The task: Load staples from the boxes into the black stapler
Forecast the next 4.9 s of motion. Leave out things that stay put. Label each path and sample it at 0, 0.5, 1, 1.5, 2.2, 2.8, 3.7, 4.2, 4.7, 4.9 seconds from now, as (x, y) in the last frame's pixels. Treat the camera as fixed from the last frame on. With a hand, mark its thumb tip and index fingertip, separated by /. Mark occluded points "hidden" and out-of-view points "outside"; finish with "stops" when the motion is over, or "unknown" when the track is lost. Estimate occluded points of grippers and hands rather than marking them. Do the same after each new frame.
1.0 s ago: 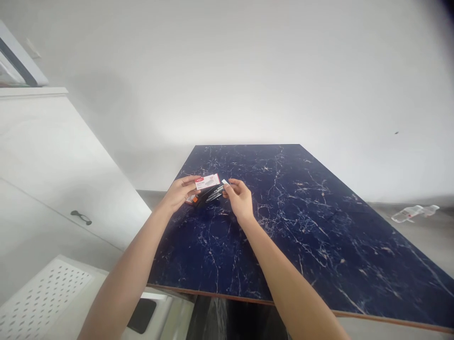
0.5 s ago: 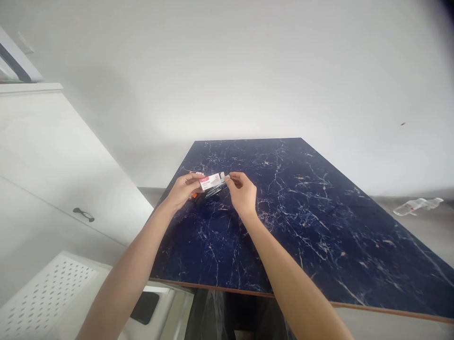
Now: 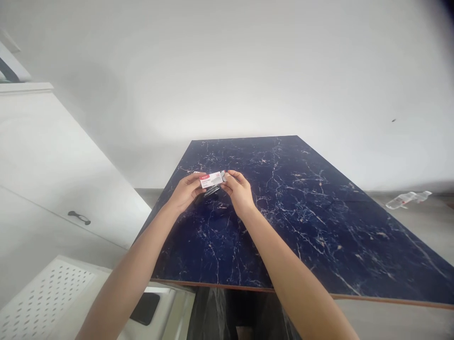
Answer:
black stapler: (211, 190) (211, 190) (211, 190) (211, 190) (211, 190) (211, 190) (204, 188) (242, 198) (243, 191) (244, 187)
white staple box with end flap: (211, 179) (216, 181) (216, 180) (211, 179) (228, 183) stops
flat red and white staple box: hidden hidden hidden hidden (189, 190) (200, 197) (230, 220) stops
left hand: (205, 180)/(206, 176) (204, 179)/(209, 176) (207, 181)/(209, 176) (205, 179)/(207, 174) (183, 180)/(182, 186) (196, 197)/(198, 188) (201, 186)/(201, 178) (227, 185)/(226, 182) (228, 196)/(221, 195) (228, 202)/(224, 192)
right hand: (227, 174)/(227, 173) (228, 177)/(227, 176) (228, 175)/(224, 176) (220, 182)/(216, 175) (233, 184)/(235, 176) (232, 184)/(231, 175) (221, 191)/(215, 183) (257, 195)/(255, 194) (260, 188)/(258, 187) (261, 191)/(258, 188)

